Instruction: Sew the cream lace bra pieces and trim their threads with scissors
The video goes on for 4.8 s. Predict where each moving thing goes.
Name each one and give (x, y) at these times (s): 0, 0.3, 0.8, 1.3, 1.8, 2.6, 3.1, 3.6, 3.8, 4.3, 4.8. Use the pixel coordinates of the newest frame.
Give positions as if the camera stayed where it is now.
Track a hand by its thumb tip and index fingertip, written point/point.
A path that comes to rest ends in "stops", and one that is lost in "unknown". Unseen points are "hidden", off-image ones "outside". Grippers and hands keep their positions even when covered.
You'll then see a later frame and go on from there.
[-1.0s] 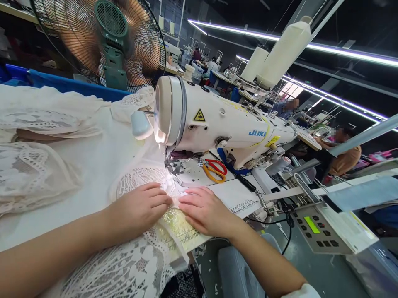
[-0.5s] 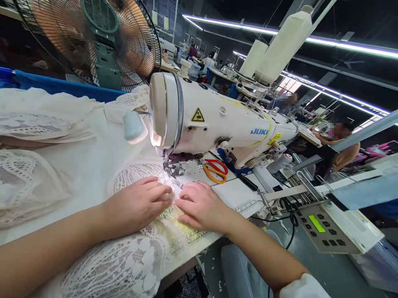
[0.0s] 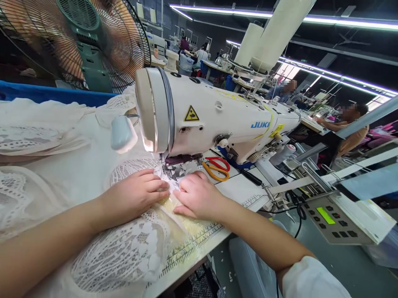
cream lace bra piece: (134, 225) (131, 217) (130, 211) (132, 207) (131, 219) (149, 217) (151, 212) (156, 211) (156, 207) (152, 203) (154, 205)
left hand: (157, 195)/(168, 199) (149, 185)/(166, 191) (146, 174)/(164, 180) (151, 178)/(160, 182) (161, 176)/(152, 183) (150, 184)/(156, 185) (154, 178)/(156, 183) (157, 199)/(150, 187) (150, 222)/(143, 185) (146, 221)/(144, 185) (150, 222)/(144, 186)
right hand: (170, 214)/(180, 198) (169, 210)/(176, 193) (175, 207)/(179, 196) (178, 195)/(173, 191) (145, 266)/(143, 224) (170, 211)/(168, 213) (169, 209)/(168, 210) (184, 203)/(186, 199) (186, 203)/(186, 203) (204, 192)/(200, 191) (190, 200)/(184, 201)

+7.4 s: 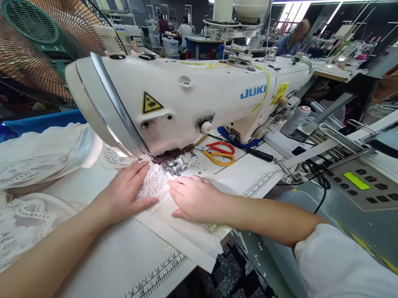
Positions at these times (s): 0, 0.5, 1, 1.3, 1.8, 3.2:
cream lace bra piece: (157, 189) (156, 181) (150, 182) (150, 184) (145, 176) (125, 162)
left hand: (154, 195)/(148, 166) (153, 180)/(142, 172) (168, 209)/(171, 201) (182, 228)/(183, 216) (183, 223)/(180, 222) (152, 186)/(167, 183)
right hand: (169, 218)/(173, 195) (167, 217)/(174, 197) (198, 211)/(194, 213) (202, 218)/(194, 218) (195, 208)/(187, 208) (186, 198)/(183, 195)

